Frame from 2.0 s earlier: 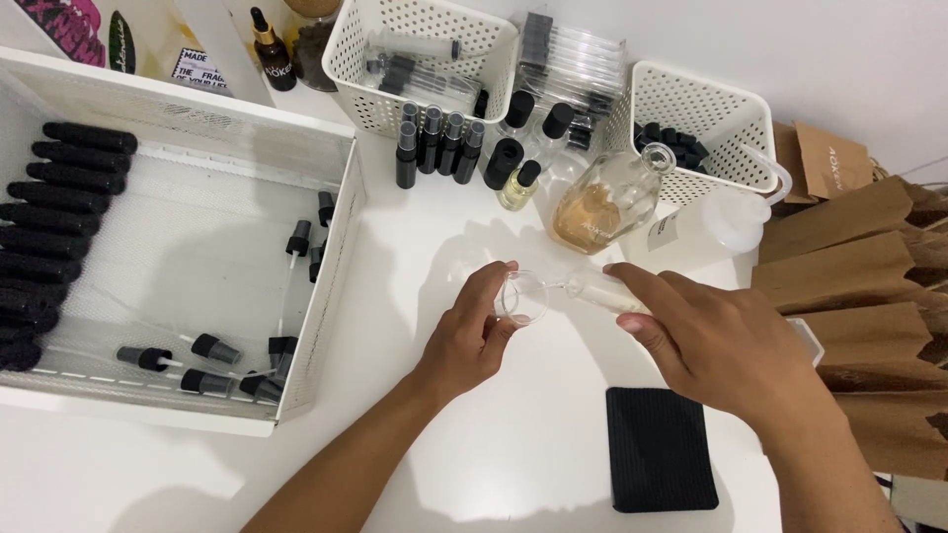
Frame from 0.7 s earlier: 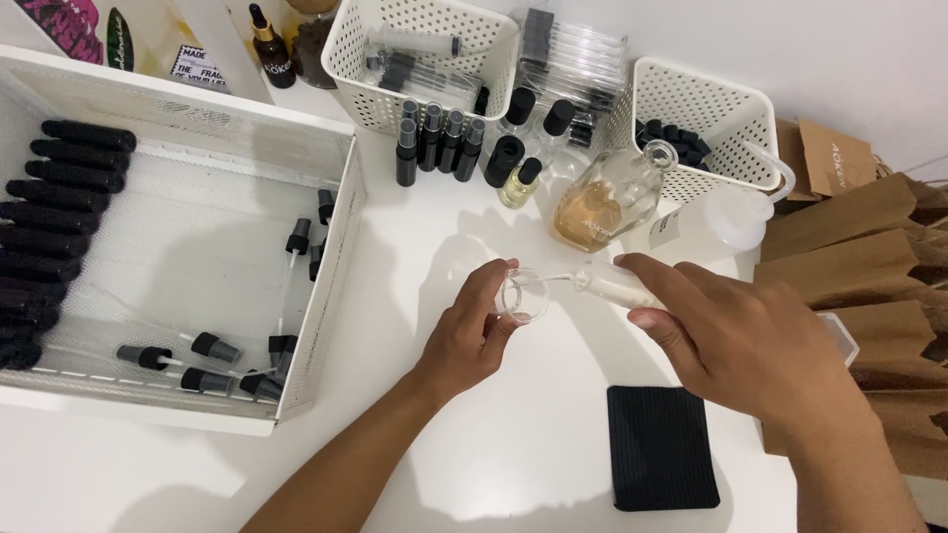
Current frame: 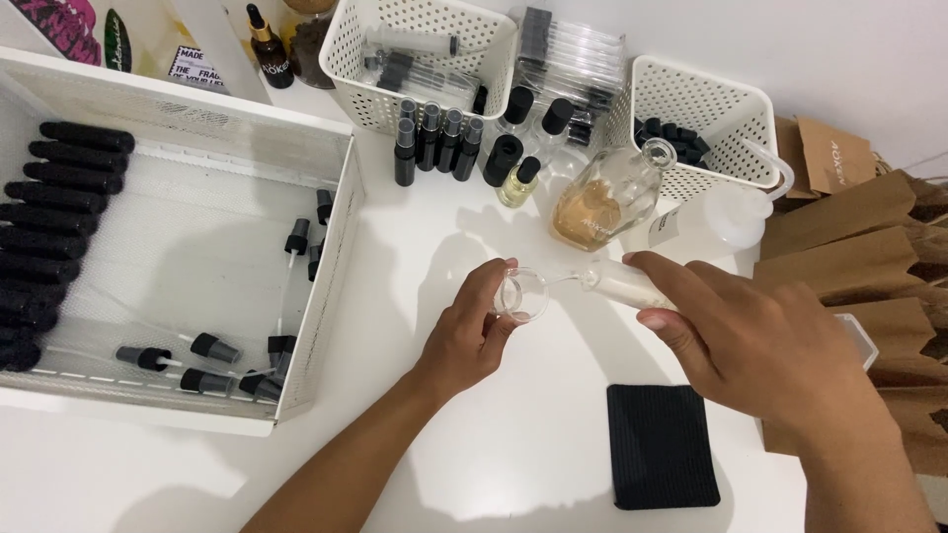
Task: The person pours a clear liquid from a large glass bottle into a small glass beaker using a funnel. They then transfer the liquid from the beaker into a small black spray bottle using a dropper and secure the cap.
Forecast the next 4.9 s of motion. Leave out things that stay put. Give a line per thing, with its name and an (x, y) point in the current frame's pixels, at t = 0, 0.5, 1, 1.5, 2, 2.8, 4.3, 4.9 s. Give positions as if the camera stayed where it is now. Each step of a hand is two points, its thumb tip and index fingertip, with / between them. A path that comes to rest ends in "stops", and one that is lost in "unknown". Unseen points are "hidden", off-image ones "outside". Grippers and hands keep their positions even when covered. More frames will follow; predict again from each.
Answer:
clear plastic graduated cylinder: (678, 299) (677, 299) (681, 299) (683, 298) (687, 299) (630, 303) (598, 242) (593, 240)
small glass beaker: (518, 295) (519, 294) (519, 294) (519, 294) (521, 294) (520, 296) (518, 308) (576, 364)
left hand: (509, 314)/(511, 268) (507, 316)/(511, 269) (509, 315)/(511, 269) (509, 315)/(510, 268) (511, 314)/(510, 268) (516, 316)/(513, 269) (535, 337)/(511, 277) (570, 380)/(564, 328)
right hand: (653, 316)/(646, 264) (656, 318)/(648, 265) (653, 317)/(649, 263) (659, 316)/(649, 259) (664, 316)/(653, 260) (595, 319)/(590, 273) (598, 245)/(614, 213) (554, 381)/(584, 316)

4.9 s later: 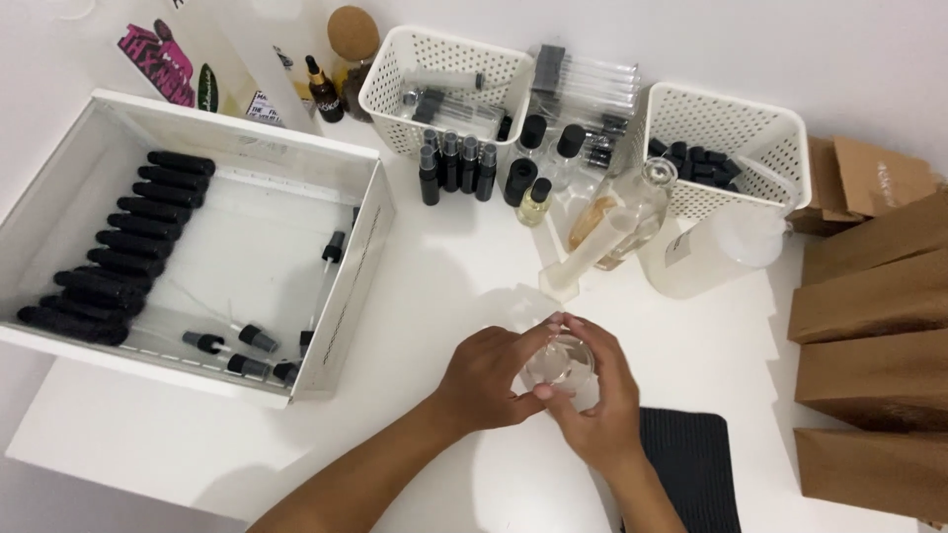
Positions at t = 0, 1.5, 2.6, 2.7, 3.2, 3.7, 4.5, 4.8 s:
small glass beaker: (561, 367) (579, 349) (573, 355) stops
small black spray bottle: hidden (109, 278) (197, 298) (182, 296) (286, 367) (413, 314) (450, 312) (455, 321)
black spray pump cap with tube: (258, 339) (258, 339) (245, 329) (236, 332) (381, 285) (401, 276) stops
left hand: (554, 382)/(552, 331) (110, 284)/(102, 267) (209, 332)/(230, 306) (196, 331)/(192, 318) (339, 332)/(324, 345) (384, 328)/(397, 309) (446, 330)/(447, 305) (447, 336)/(463, 309)
right hand: (540, 382)/(573, 322) (564, 370)/(589, 324) (555, 376)/(579, 330) stops

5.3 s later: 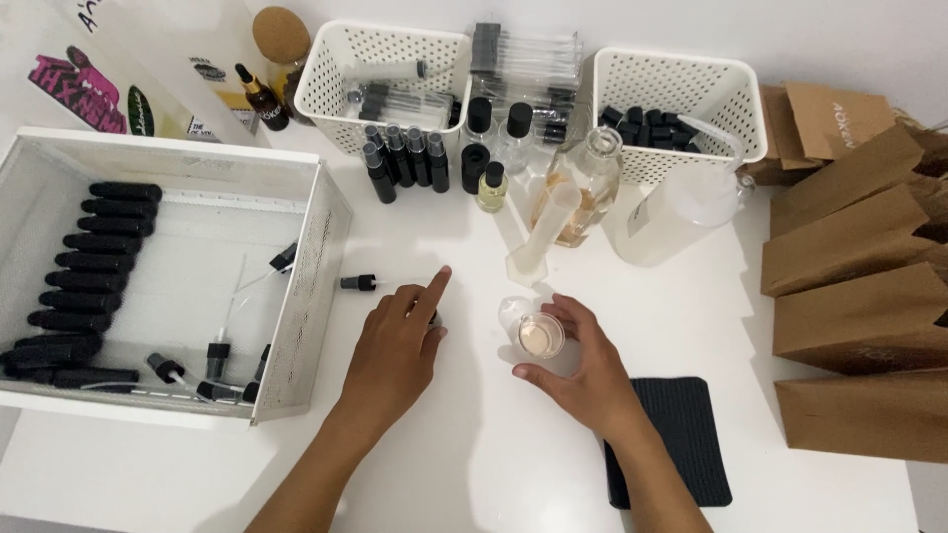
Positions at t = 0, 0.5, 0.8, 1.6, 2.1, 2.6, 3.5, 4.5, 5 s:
small glass beaker: (539, 336) (537, 337) (541, 338) (588, 331) (552, 334) (545, 333) (570, 314) (555, 307) (552, 305)
small black spray bottle: (431, 317) (428, 317) (465, 311) (466, 289) (457, 289) (455, 288) (478, 305) (485, 310) (488, 312)
left hand: (435, 331)/(445, 273) (439, 330)/(434, 304) (468, 324)/(475, 283) (475, 306)/(465, 279) (462, 305)/(456, 272) (459, 303)/(452, 266) (480, 321)/(475, 286) (486, 326)/(481, 291) (489, 326)/(484, 294)
right hand: (517, 373)/(555, 299) (516, 370)/(548, 307) (521, 365)/(542, 315) (567, 362)/(590, 290) (535, 367)/(548, 301) (530, 367)/(541, 300) (555, 349)/(587, 285) (561, 346)/(574, 272) (554, 341)/(553, 274)

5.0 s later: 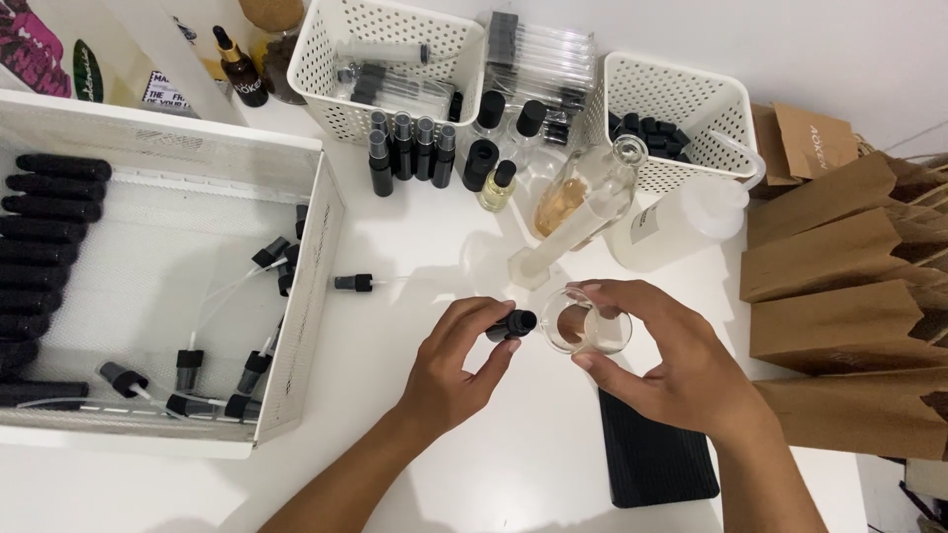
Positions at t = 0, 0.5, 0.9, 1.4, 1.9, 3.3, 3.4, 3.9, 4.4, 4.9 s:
right hand: (585, 359)/(587, 290) (576, 357)/(578, 298) (575, 356)/(574, 297) (574, 351)/(570, 291) (574, 351)/(569, 293) (576, 350)/(571, 293) (576, 351)/(572, 292) (577, 352)/(571, 292) (577, 351)/(569, 295) (573, 352)/(562, 295)

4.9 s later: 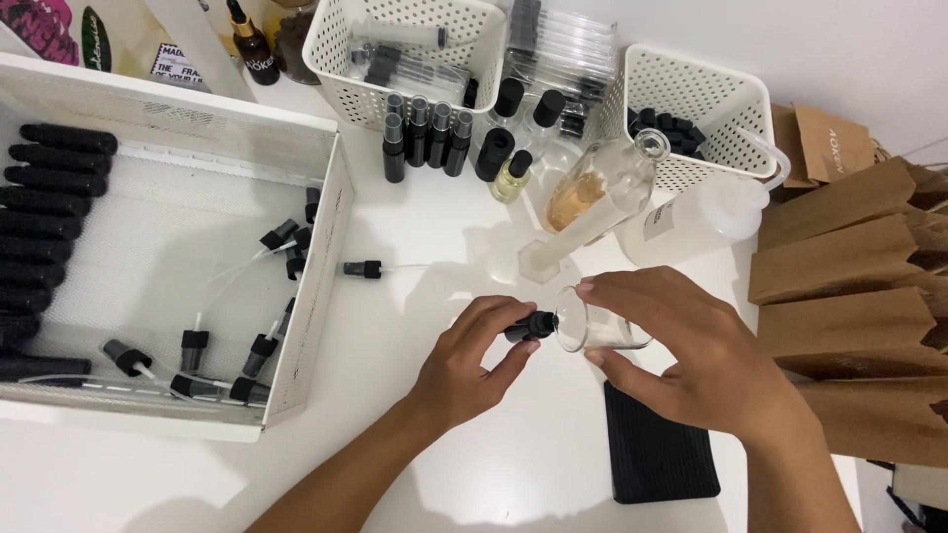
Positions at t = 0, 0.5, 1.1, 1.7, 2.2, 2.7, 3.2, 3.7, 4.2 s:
small glass beaker: (601, 320) (597, 320) (593, 317) (586, 317) (569, 321) (556, 320) (556, 321) (578, 312) (600, 331)
small black spray bottle: (530, 326) (530, 326) (528, 326) (526, 326) (520, 325) (514, 325) (509, 324) (515, 318) (496, 309)
left hand: (530, 342)/(530, 308) (529, 342)/(528, 307) (529, 343)/(529, 307) (525, 342)/(528, 306) (520, 340)/(524, 305) (517, 337)/(520, 305) (515, 335)/(519, 305) (512, 335)/(517, 300) (498, 322)/(504, 291)
right hand: (592, 353)/(585, 294) (590, 351)/(580, 292) (586, 351)/(570, 290) (582, 348)/(556, 294) (570, 347)/(528, 302) (567, 346)/(511, 308) (565, 343)/(517, 314) (576, 344)/(548, 302) (578, 357)/(596, 305)

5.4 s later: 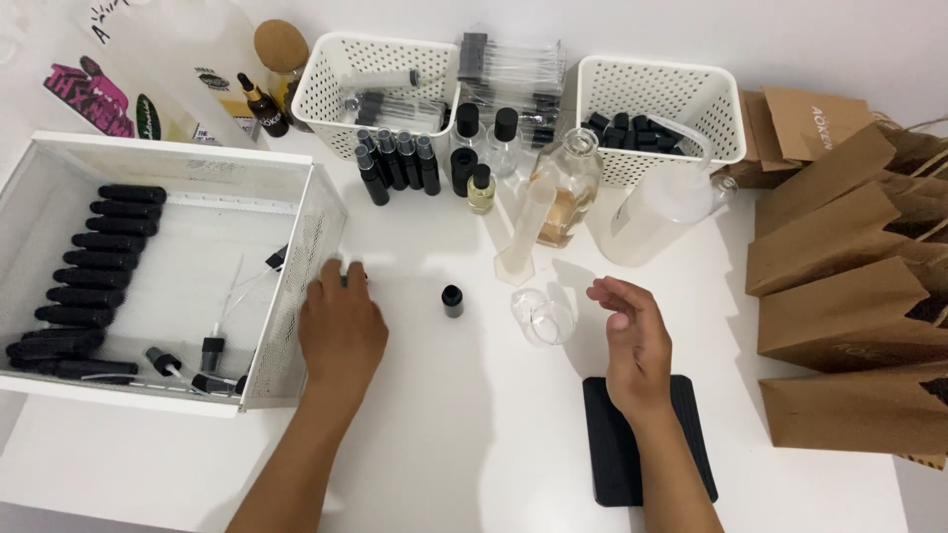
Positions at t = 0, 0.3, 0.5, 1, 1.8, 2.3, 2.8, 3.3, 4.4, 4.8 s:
small black spray bottle: (452, 301) (452, 301) (452, 301) (452, 301) (439, 301) (431, 299) (447, 320) (444, 324) (435, 331) (433, 334)
black spray pump cap with tube: (350, 280) (356, 286) (368, 277) (504, 335) (596, 303) (571, 313) (505, 315) (485, 322) (482, 330) (478, 328)
left hand: (361, 307)/(353, 272) (352, 309)/(353, 289) (370, 293)/(364, 278) (501, 355)/(500, 330) (448, 313)/(450, 291) (435, 310)/(435, 281) (445, 333)/(449, 300) (448, 336)/(455, 305) (451, 340)/(452, 314) (452, 342)/(449, 317)
right hand: (623, 313)/(608, 282) (629, 312)/(603, 283) (635, 316)/(607, 291) (500, 395)/(549, 319) (575, 311)/(591, 279) (552, 323)/(566, 293) (490, 324)/(483, 301) (473, 333)/(462, 306) (458, 319)/(483, 358) (451, 313)/(470, 357)

